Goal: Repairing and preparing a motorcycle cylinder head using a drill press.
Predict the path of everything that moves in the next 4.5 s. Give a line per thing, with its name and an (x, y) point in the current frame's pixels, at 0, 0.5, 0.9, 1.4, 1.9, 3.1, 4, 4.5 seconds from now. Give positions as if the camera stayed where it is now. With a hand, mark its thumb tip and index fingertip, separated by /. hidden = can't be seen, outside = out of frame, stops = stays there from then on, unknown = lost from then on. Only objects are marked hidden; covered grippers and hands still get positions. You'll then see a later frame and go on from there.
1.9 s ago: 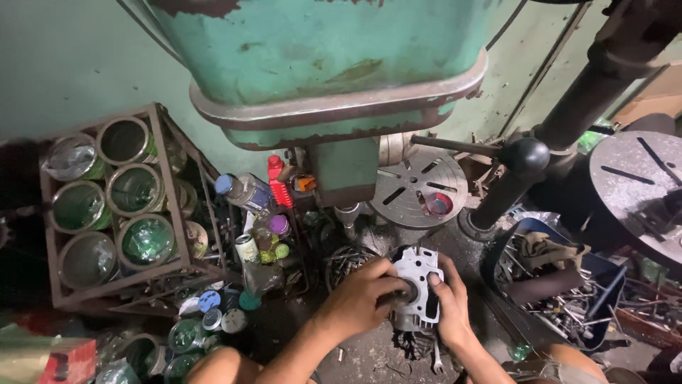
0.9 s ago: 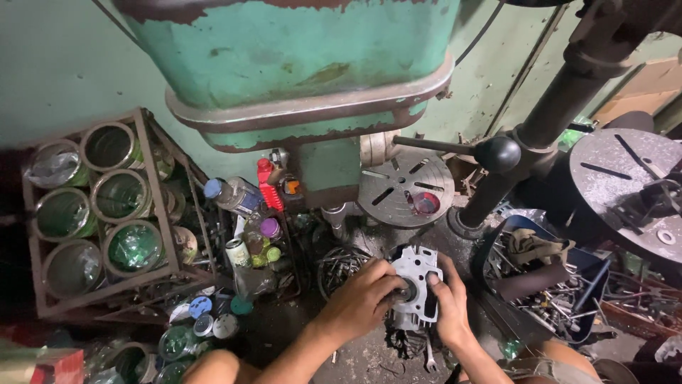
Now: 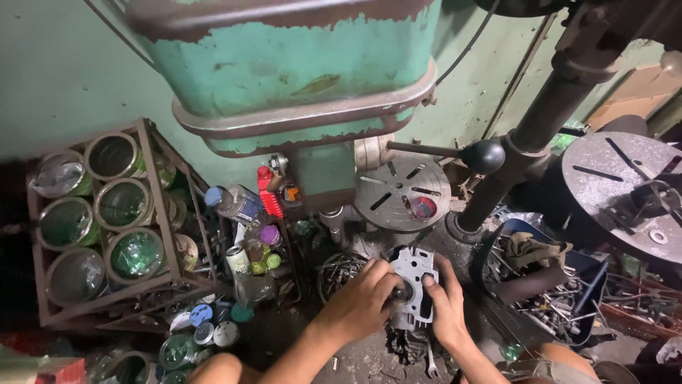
aluminium motorcycle cylinder head: (412, 288) (433, 289) (446, 314) (426, 327) (403, 331) (374, 344) (367, 346) (367, 346)
dark striped rag: (405, 345) (405, 345) (405, 345) (405, 345) (405, 345) (405, 345) (408, 296) (415, 311)
steel wrench: (430, 357) (430, 357) (430, 357) (430, 357) (430, 357) (430, 357) (430, 357) (410, 333)
left hand: (404, 308)/(399, 284) (423, 312)/(417, 282) (425, 360)/(437, 295) (406, 331)/(405, 310) (382, 296)/(390, 265) (322, 259)/(323, 230) (308, 247)/(308, 222) (314, 254)/(315, 234)
right hand: (428, 281)/(428, 259) (442, 279)/(454, 267) (459, 284)/(425, 290) (435, 297)/(444, 293) (389, 318)/(426, 293) (379, 317)/(387, 311) (402, 286)/(404, 282) (407, 354)/(420, 358)

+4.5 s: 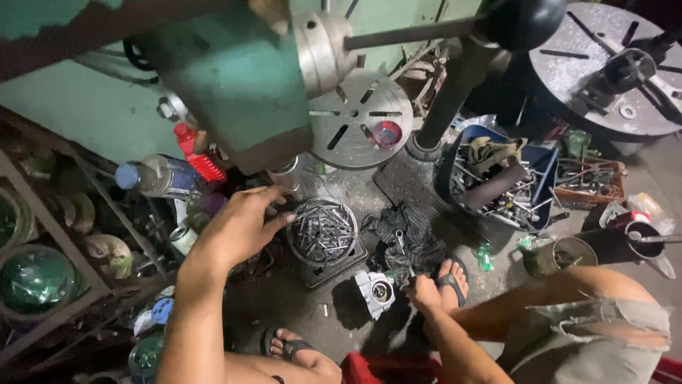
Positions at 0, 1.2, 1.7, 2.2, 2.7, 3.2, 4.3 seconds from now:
dark striped rag: (407, 239) (408, 241) (425, 204) (420, 200) (386, 245) (411, 265) (411, 265)
steel wrench: (407, 262) hidden (431, 269) stops
left hand: (290, 217)/(285, 193) (287, 226)/(286, 196) (287, 226)/(282, 195) (282, 226)/(279, 192) (279, 230)/(273, 198) (269, 233)/(263, 204) (302, 198)/(275, 144)
right hand: (407, 281)/(419, 280) (459, 247)/(462, 250) (474, 188)/(475, 189) (567, 144)/(558, 147) (426, 202)/(428, 201) (394, 262)/(394, 250) (364, 193)/(358, 191)

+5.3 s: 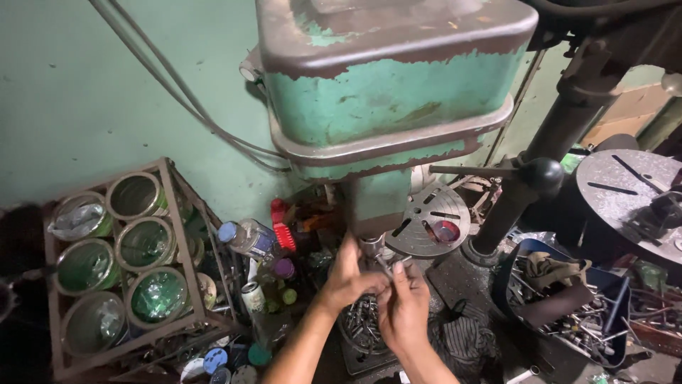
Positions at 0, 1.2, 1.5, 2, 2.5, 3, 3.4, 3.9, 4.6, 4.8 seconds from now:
metal chuck key: (396, 267) (383, 265) (380, 265) (385, 252) (405, 241) (402, 230) (400, 251) (465, 238) (467, 252) (443, 262)
left hand: (392, 277)/(375, 218) (391, 255)/(366, 222) (384, 255)/(367, 224) (369, 246)/(369, 238) (346, 233)/(363, 231) (362, 235)/(377, 256) (361, 247)/(369, 263) (367, 330)/(357, 332) (337, 336)/(339, 323) (326, 322)/(324, 322)
right hand: (400, 265)/(393, 257) (460, 245)/(435, 248) (455, 242)/(431, 235) (387, 259)/(384, 254) (412, 221)/(404, 216) (405, 241)/(406, 205) (387, 259)/(385, 225) (454, 239)/(445, 233) (460, 254)/(458, 241) (437, 265)/(439, 254)

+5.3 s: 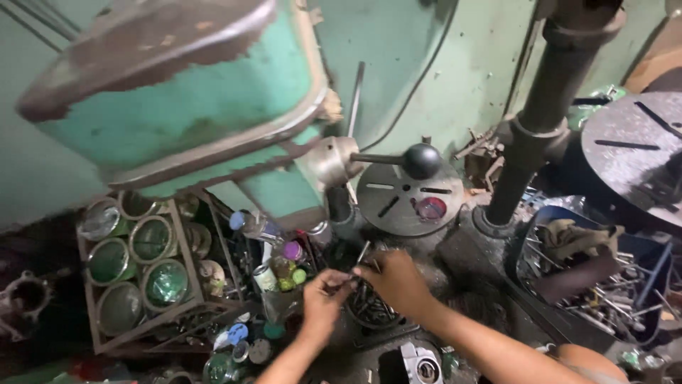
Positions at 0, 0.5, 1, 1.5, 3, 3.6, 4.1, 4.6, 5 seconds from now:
metal chuck key: (362, 255) (341, 254) (340, 246) (340, 245) (338, 242) (362, 259) (345, 258) (327, 257) (332, 253)
left hand: (355, 287)/(350, 282) (321, 271)/(306, 243) (302, 233)/(295, 208) (304, 232)/(291, 203) (305, 233)/(277, 215) (343, 242)/(327, 213) (337, 315)/(346, 288) (316, 280)/(316, 267) (319, 274)/(320, 260)
right hand: (358, 272)/(367, 264) (339, 268)/(346, 262) (324, 253)/(333, 246) (324, 249)/(326, 237) (319, 251)/(329, 241) (347, 269)/(357, 238) (357, 320)/(348, 301) (327, 269)/(336, 264) (326, 256)/(342, 259)

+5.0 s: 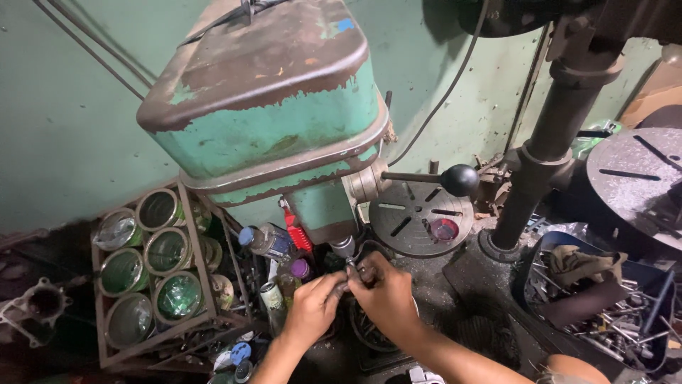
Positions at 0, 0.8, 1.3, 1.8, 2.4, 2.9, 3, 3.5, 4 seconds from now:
left hand: (341, 288)/(343, 275) (346, 258)/(355, 264) (355, 257)/(356, 268) (353, 272)/(363, 289) (352, 270)/(358, 288) (351, 270)/(354, 285) (350, 270)/(351, 283) (368, 291)/(363, 293) (378, 338)/(359, 330)
right hand: (350, 271)/(365, 274) (353, 247)/(355, 228) (370, 235)/(362, 235) (357, 238)/(346, 238) (365, 232)/(350, 230) (362, 241)/(366, 226) (368, 234)/(355, 226) (376, 237)/(376, 214) (426, 243)/(425, 228)

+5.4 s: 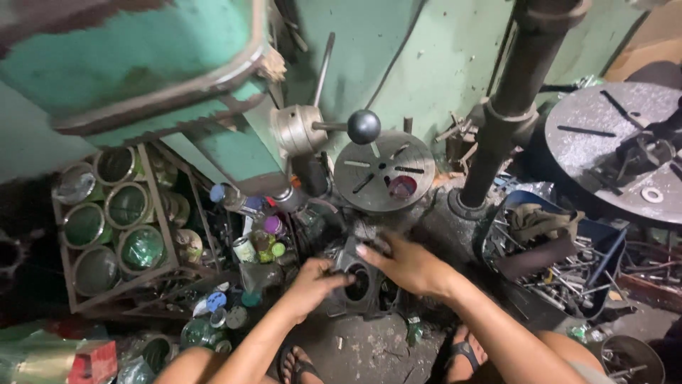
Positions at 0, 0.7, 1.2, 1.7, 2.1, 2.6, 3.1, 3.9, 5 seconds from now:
aluminium motorcycle cylinder head: (358, 277) (378, 266) (363, 273) (347, 270) (326, 268) (329, 292) (290, 306) (259, 327) (265, 327)
left hand: (350, 279)/(348, 275) (363, 330)/(353, 302) (343, 313)/(335, 308) (352, 329)/(304, 230) (340, 303)/(293, 233) (347, 321)/(319, 256) (313, 341)/(264, 265) (291, 355)/(220, 276) (293, 356)/(233, 275)
right hand: (362, 252)/(382, 231) (432, 234)/(382, 230) (426, 242)/(365, 243) (406, 277)/(391, 219) (381, 260)/(380, 249) (354, 293)/(349, 278) (313, 301)/(308, 289) (284, 316)/(276, 305) (287, 317)/(280, 306)

